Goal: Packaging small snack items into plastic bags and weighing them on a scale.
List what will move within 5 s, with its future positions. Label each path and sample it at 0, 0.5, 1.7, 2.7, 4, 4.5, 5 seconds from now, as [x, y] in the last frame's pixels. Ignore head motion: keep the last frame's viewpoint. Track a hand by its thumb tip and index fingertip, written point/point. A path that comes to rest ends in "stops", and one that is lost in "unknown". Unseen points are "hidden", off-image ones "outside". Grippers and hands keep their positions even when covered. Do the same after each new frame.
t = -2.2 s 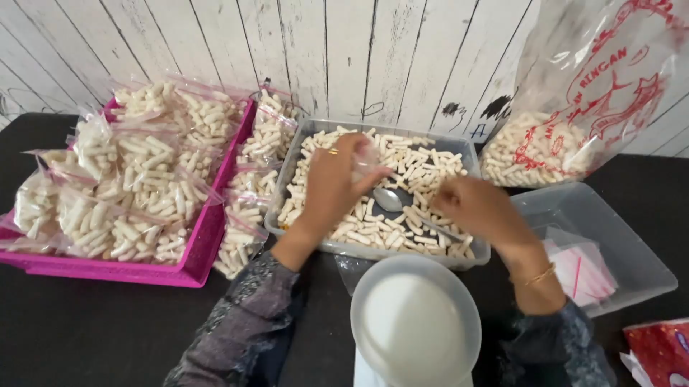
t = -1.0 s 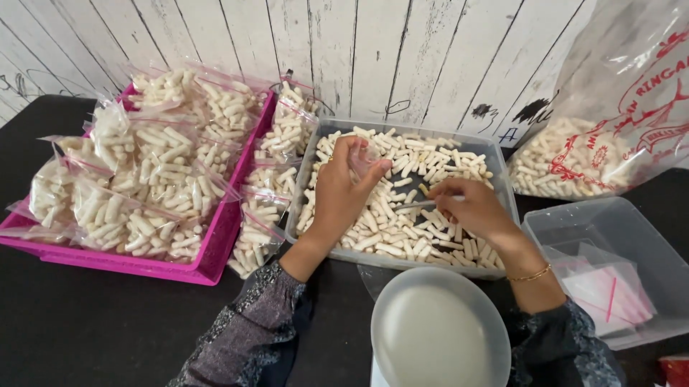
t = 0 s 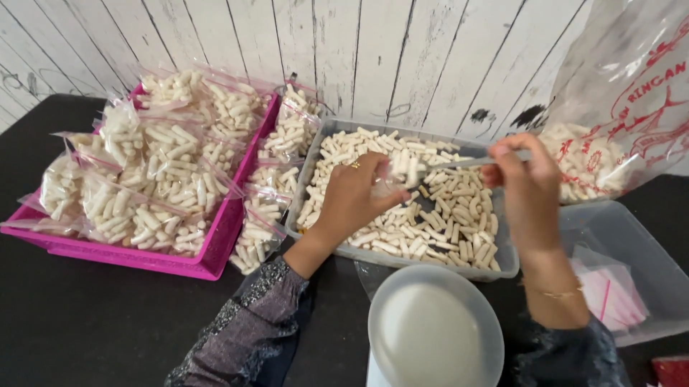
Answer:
metal spoon: [452, 164] [438, 178] [424, 200] [466, 151] [480, 162] [469, 163] [419, 201]
small clear zip bag: [388, 187] [389, 189] [359, 162] [383, 183] [376, 172] [376, 174] [359, 166]
left hand: [409, 199]/[387, 166] [411, 204]/[389, 168] [381, 164]/[358, 141] [402, 188]/[387, 165] [394, 176]/[377, 155] [398, 178]/[380, 155] [387, 162]/[361, 140]
right hand: [496, 150]/[490, 156] [464, 160]/[460, 165] [447, 182]/[439, 187] [528, 147]/[512, 148] [531, 149]/[527, 154] [518, 147]/[502, 152] [446, 181]/[436, 187]

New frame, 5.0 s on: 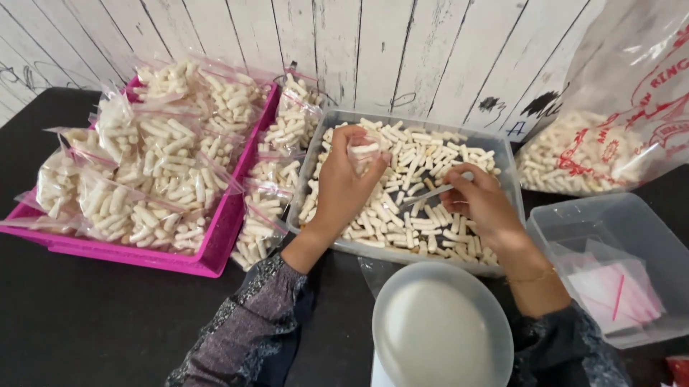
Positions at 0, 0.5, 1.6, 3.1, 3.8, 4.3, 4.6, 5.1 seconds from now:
metal spoon: [426, 195] [475, 167] [481, 145] [468, 159] [434, 191] [498, 148] [468, 152] [438, 219]
small clear zip bag: [364, 159] [368, 156] [392, 171] [390, 176] [371, 160] [380, 164] [387, 173] [385, 182]
left hand: [393, 155]/[366, 133] [391, 157]/[369, 138] [414, 182]/[397, 158] [420, 185]/[403, 155] [401, 162]/[375, 135] [411, 176]/[387, 147] [417, 188]/[397, 151] [388, 156]/[393, 138]
right hand: [454, 174]/[444, 180] [529, 149]/[530, 151] [546, 136]/[541, 143] [532, 162]/[522, 162] [467, 170]/[460, 175] [560, 134]/[557, 144] [521, 157]/[510, 158] [476, 234]/[472, 227]

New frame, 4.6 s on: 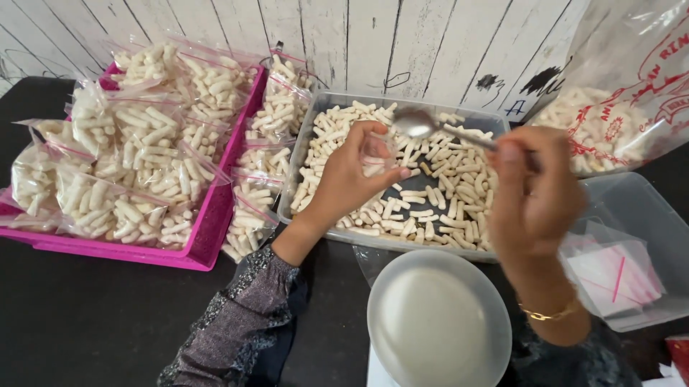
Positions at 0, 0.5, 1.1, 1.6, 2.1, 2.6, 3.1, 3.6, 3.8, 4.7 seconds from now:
metal spoon: [461, 134] [432, 203] [427, 209] [423, 215] stops
small clear zip bag: [377, 159] [374, 169] [453, 319] [424, 333] [427, 331] [427, 331] [428, 325] [444, 255] [431, 247] [419, 266]
left hand: [408, 174]/[387, 135] [377, 141]/[383, 121] [467, 253]/[468, 251] [313, 272]/[317, 239] [300, 270]/[294, 237] [304, 267]/[301, 235] [315, 266]/[318, 239] [452, 214]/[456, 218] [444, 210]/[445, 214] [444, 255]/[441, 248]
right hand: [517, 139]/[506, 140] [471, 219]/[467, 212] [483, 274]/[491, 255] [444, 292]/[443, 291] [458, 279]/[468, 286] [459, 281]/[462, 293] [452, 295]/[462, 297] [481, 253]/[497, 223] [488, 243]/[490, 242] [450, 254]/[454, 252]

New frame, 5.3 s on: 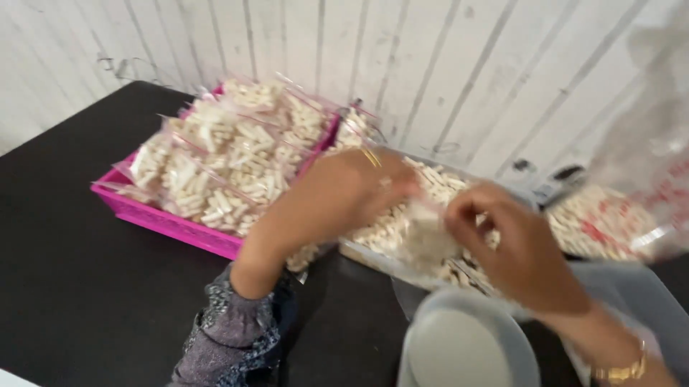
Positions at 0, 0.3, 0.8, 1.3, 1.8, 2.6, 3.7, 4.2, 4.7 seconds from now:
small clear zip bag: [424, 234] [347, 136] [356, 139] stops
small clear zip bag: hidden hidden hidden hidden [605, 326] [618, 299] [523, 255] [497, 224] [499, 224]
empty clear zip bag: hidden hidden hidden hidden hidden hidden [547, 277] [582, 247] [585, 303]
left hand: [415, 179]/[421, 189] [268, 87]/[266, 78] [386, 159]/[390, 140] [505, 254]/[505, 245] [564, 277]/[553, 273] [507, 231]/[510, 218] [520, 262]/[521, 204] [491, 226]/[494, 180] [511, 235]/[500, 204]
right hand: [449, 214]/[447, 233] [351, 131]/[351, 140] [396, 186]/[396, 171] [599, 318]/[609, 304] [615, 324]/[615, 324] [649, 304]/[647, 298] [570, 241]/[555, 248] [589, 263]/[597, 247] [594, 251]/[602, 254]

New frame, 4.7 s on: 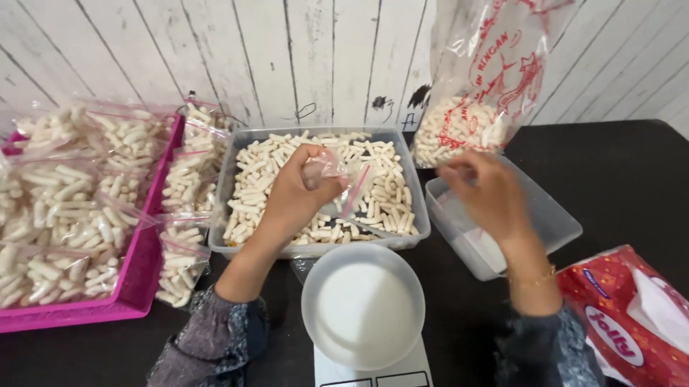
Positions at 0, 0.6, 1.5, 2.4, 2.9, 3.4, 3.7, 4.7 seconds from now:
metal spoon: [361, 224] [361, 224] [361, 224] [361, 224] [361, 224] [337, 205] [330, 213] [321, 147]
small clear zip bag: [342, 181] [334, 172] [351, 189] [360, 211] [308, 177] [292, 174] [290, 174] [297, 183]
left hand: [354, 187]/[339, 160] [357, 192]/[352, 184] [340, 192]/[338, 195] [383, 244]/[370, 171] [334, 196]/[306, 157] [320, 187]/[293, 164] [316, 184]/[290, 165] [322, 196]/[298, 165]
right hand: [434, 171]/[447, 169] [349, 189]/[359, 188] [364, 185]/[367, 184] [358, 197]/[359, 190] [358, 193]/[362, 196] [362, 211]/[364, 215] [354, 214]/[345, 213] [370, 135]/[384, 153]

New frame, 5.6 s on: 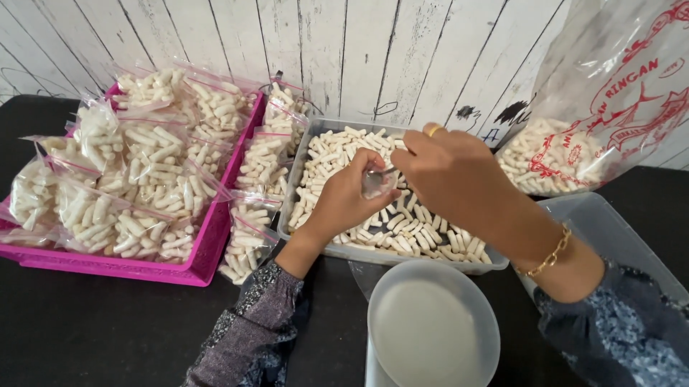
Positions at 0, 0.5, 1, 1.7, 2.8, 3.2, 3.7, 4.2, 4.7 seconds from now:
metal spoon: [393, 169] [449, 184] [427, 219] [422, 150] [460, 201] [428, 151] [415, 218] [444, 207] [422, 150]
small clear zip bag: [377, 184] [357, 163] [357, 162] [370, 174] [367, 170] [375, 179] [365, 167] [351, 161] [371, 176]
left hand: [400, 199]/[383, 170] [383, 172]/[358, 150] [381, 171]/[355, 147] [394, 188]/[371, 163] [392, 182]/[370, 157] [398, 193]/[377, 166] [389, 178]/[364, 150] [382, 164]/[352, 142] [396, 188]/[373, 151]
right hand: [411, 160]/[421, 172] [465, 192]/[467, 193] [433, 221]/[429, 222] [461, 135]/[448, 147] [487, 196]/[482, 207] [468, 149]/[464, 171] [424, 215]/[418, 215] [464, 210]/[458, 207] [451, 147]/[453, 156]

